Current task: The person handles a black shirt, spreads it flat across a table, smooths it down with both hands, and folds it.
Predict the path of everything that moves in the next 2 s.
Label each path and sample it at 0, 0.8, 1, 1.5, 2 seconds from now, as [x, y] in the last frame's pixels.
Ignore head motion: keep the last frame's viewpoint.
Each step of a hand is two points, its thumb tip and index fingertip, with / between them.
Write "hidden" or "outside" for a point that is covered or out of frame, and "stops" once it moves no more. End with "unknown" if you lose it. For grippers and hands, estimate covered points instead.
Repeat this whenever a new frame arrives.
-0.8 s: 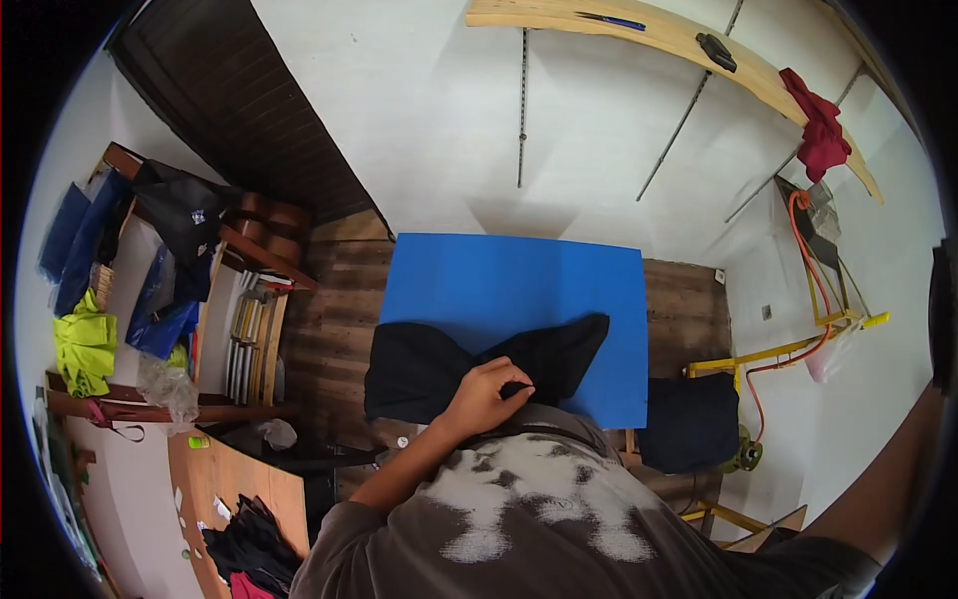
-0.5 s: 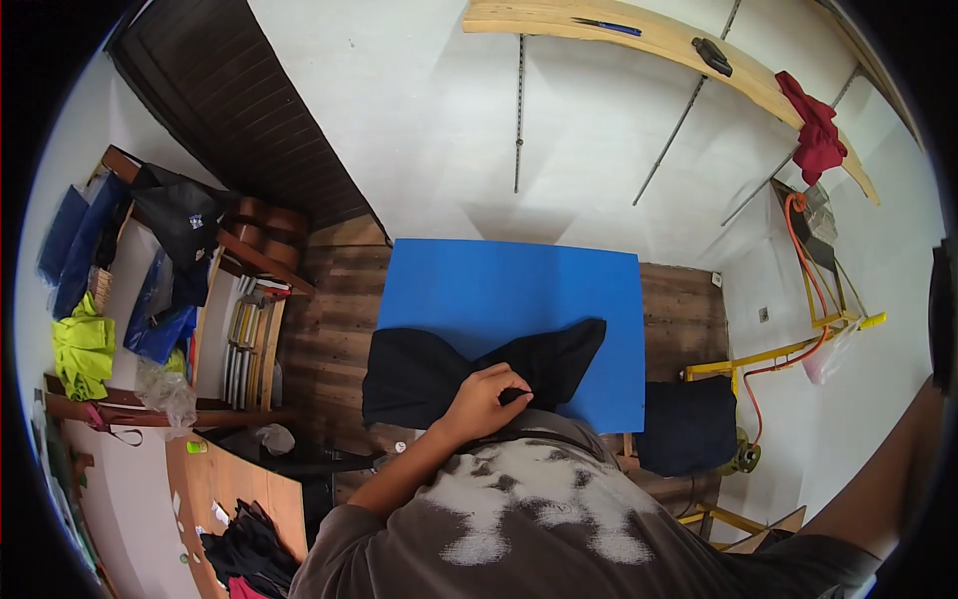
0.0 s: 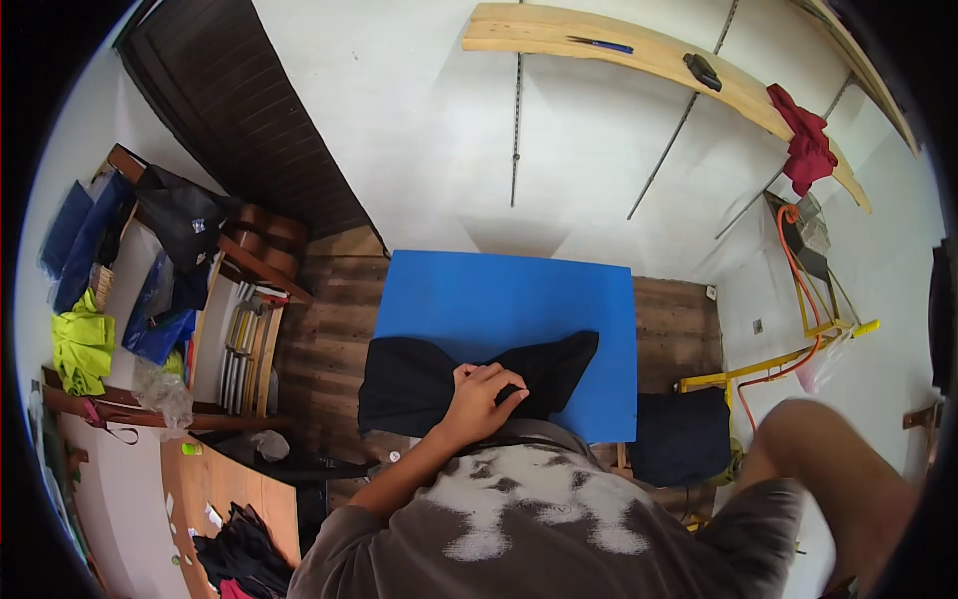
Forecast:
black shirt: [476, 367] [487, 400] [451, 402] [430, 398] [431, 402]
left hand: [522, 395]/[519, 390] [483, 365]/[471, 359] [452, 365]/[442, 363] [435, 353]/[429, 358] [429, 356]/[423, 358]

